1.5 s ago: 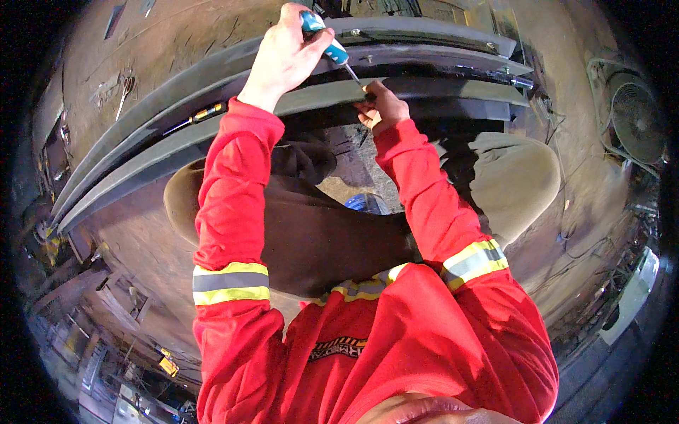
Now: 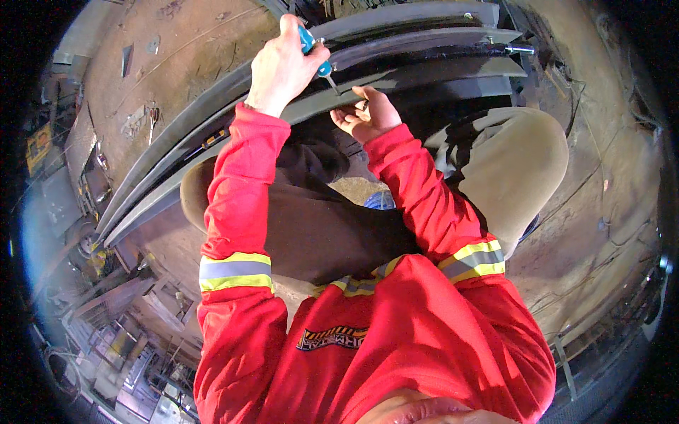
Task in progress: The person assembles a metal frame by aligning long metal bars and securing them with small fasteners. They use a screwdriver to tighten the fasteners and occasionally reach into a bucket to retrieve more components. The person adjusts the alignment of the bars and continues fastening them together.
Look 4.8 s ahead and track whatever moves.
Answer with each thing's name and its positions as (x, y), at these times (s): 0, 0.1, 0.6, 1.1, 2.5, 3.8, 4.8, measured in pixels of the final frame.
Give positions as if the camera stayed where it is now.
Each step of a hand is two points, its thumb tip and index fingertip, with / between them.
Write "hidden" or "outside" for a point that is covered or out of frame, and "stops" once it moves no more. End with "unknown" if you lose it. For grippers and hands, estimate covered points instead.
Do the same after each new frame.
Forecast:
teal and white screwdriver: (316, 57) (315, 59) (321, 58) (325, 56) (254, 44) outside (272, 44)
left hand: (321, 46)/(297, 30) (319, 48)/(294, 31) (325, 47)/(294, 34) (333, 49)/(307, 33) (269, 37)/(268, 36) outside/(249, 3) (237, 19)/(260, 29)
right hand: (354, 87)/(350, 92) (354, 86)/(351, 91) (356, 83)/(351, 89) (354, 81)/(351, 88) (351, 85)/(346, 89) (348, 135)/(362, 130) (374, 87)/(366, 81)

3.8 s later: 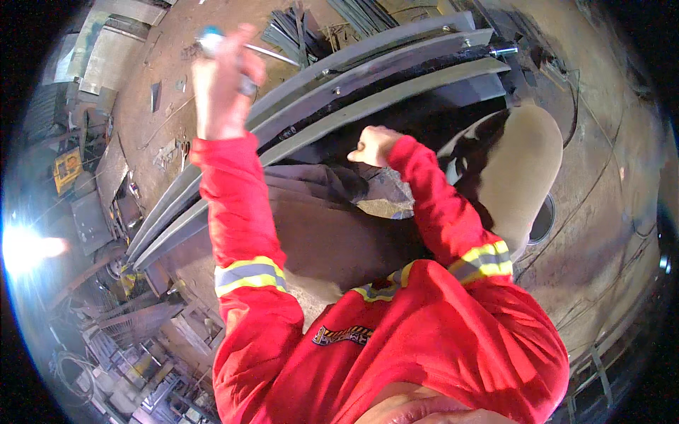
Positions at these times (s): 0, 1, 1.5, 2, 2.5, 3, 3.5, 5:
teal and white screwdriver: (231, 45) (271, 84) (299, 85) (338, 87) (351, 59) (336, 58) (316, 64) (341, 55)
left hand: (247, 30)/(247, 53) (240, 66)/(260, 73) (273, 60)/(285, 71) (323, 63)/(337, 76) (326, 42)/(342, 52) (317, 46)/(331, 51) (304, 53)/(310, 56) (321, 59)/(331, 50)
right hand: (351, 158)/(365, 152) (361, 110)/(354, 106) (356, 110)/(355, 104) (369, 111)/(363, 103) (483, 69)/(482, 86) (471, 59)/(478, 75) (475, 57)/(483, 76) (473, 60)/(478, 77)

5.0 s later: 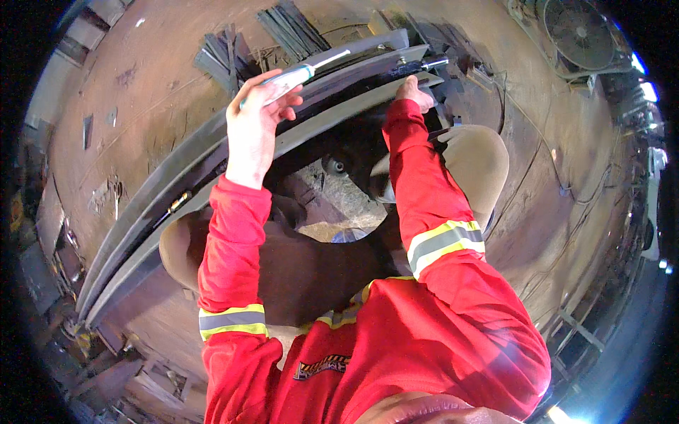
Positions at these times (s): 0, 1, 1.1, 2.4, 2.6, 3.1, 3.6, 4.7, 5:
teal and white screwdriver: (291, 78) (365, 63) (365, 63) (381, 64) (384, 65) (365, 49) hidden hidden hidden
left hand: (271, 83)/(280, 73) (372, 63)/(372, 55) (372, 63)/(373, 55) (396, 63)/(394, 40) (397, 73)/(397, 45) (390, 80)/(392, 77) (397, 80)/(392, 72) (237, 170)/(227, 170) (211, 181)/(204, 179)
right hand: (410, 77)/(414, 93) (393, 89)/(399, 90) (392, 89)/(398, 88) (401, 96)/(401, 92) (402, 98)/(400, 96) (399, 99)/(395, 94) (395, 94)/(390, 86) (398, 79)/(396, 90) (393, 76)/(399, 89)

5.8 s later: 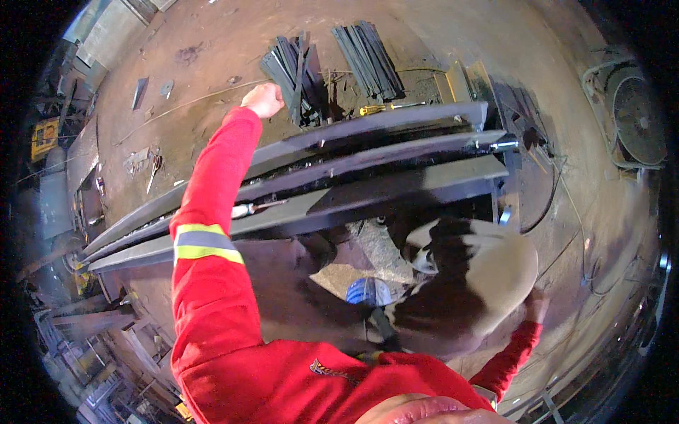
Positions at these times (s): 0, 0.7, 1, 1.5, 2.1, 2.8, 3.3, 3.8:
thin flat metal strip with end holes: hidden hidden hidden (364, 65) (361, 61) (335, 47) (274, 71) (284, 101)
thin flat metal strip: hidden hidden hidden hidden (357, 58) (335, 38) (250, 54) (340, 151)
left hand: (282, 102)/(277, 102) (381, 84)/(377, 69) (386, 103)/(386, 82) (383, 96)/(387, 89) (377, 83)/(370, 72) (335, 58)/(331, 61) (215, 148)/(211, 144) (259, 214)/(246, 201)
right hand: (535, 289)/(531, 292) (476, 191)/(477, 194) (478, 192)/(479, 193) (479, 195)/(480, 193) (484, 201)/(485, 195) (489, 209)/(490, 197) (481, 255)/(479, 258) (538, 293)/(538, 288)

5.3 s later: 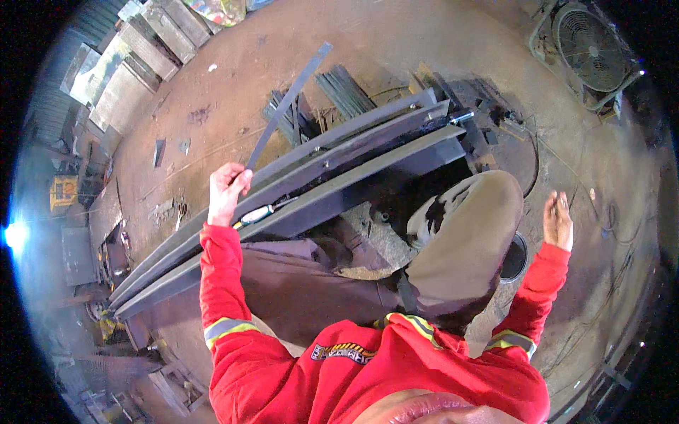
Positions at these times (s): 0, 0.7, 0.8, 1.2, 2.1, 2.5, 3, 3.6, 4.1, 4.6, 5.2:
thin flat metal strip with end holes: (281, 106) (336, 133) (334, 139) (335, 148) (337, 142) (336, 144) (340, 145) (356, 149) (356, 151) (284, 125) (285, 116)
small metal bolt: hidden (439, 108) (437, 111) (434, 109) (444, 98) (441, 101) (448, 103) (432, 115) (423, 117) hidden hidden
small metal bolt: hidden hidden hidden hidden hidden hidden hidden hidden hidden (415, 143) (389, 145)
left hand: (248, 173)/(247, 177) (269, 196)/(262, 188) (268, 196)/(260, 188) (266, 193)/(257, 184) (266, 197)/(264, 192) (266, 199)/(264, 194) (266, 199)/(264, 194) (275, 201)/(270, 196) (281, 200)/(275, 198) (271, 155)/(281, 149) (280, 145)/(284, 138)
right hand: (558, 201)/(557, 193) (446, 97)/(442, 95) (449, 99)/(445, 95) (451, 103)/(451, 92) (456, 105)/(458, 107) (454, 106)/(444, 88) (458, 104)/(451, 99) (427, 122)/(442, 119) (428, 122)/(437, 112) (416, 139)/(411, 120) (384, 150)/(376, 136)

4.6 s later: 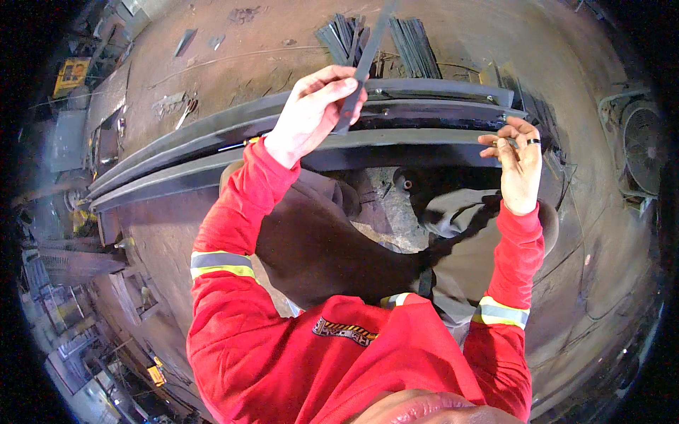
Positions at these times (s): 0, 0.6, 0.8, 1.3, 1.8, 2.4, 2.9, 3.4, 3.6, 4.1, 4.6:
thin flat metal strip with end holes: (368, 53) (378, 43) (387, 52) (414, 64) (409, 64) (405, 65) (422, 68) (426, 64) (420, 67) (430, 84) (431, 110)
small metal bolt: (501, 143) (482, 133) (471, 133) (442, 134) (408, 137) (460, 132) (423, 137) (414, 141) (405, 136) (354, 128) (346, 144)
left hand: (351, 80)/(364, 78) (375, 74)/(381, 67) (382, 86)/(386, 79) (410, 106)/(409, 92) (407, 105)/(404, 90) (404, 99)/(403, 85) (417, 105)/(416, 93) (417, 110)/(416, 98) (409, 97)/(414, 91) (381, 100)/(394, 110) (375, 129)/(380, 132)
right hand: (503, 140)/(508, 121) (474, 135)/(474, 117) (457, 132)/(444, 131) (409, 141)/(413, 153) (416, 144)/(409, 135) (449, 138)/(452, 109) (417, 143)/(436, 138) (409, 151)/(428, 142) (432, 148)/(441, 125) (532, 77)/(549, 36) (510, 92)/(505, 68)

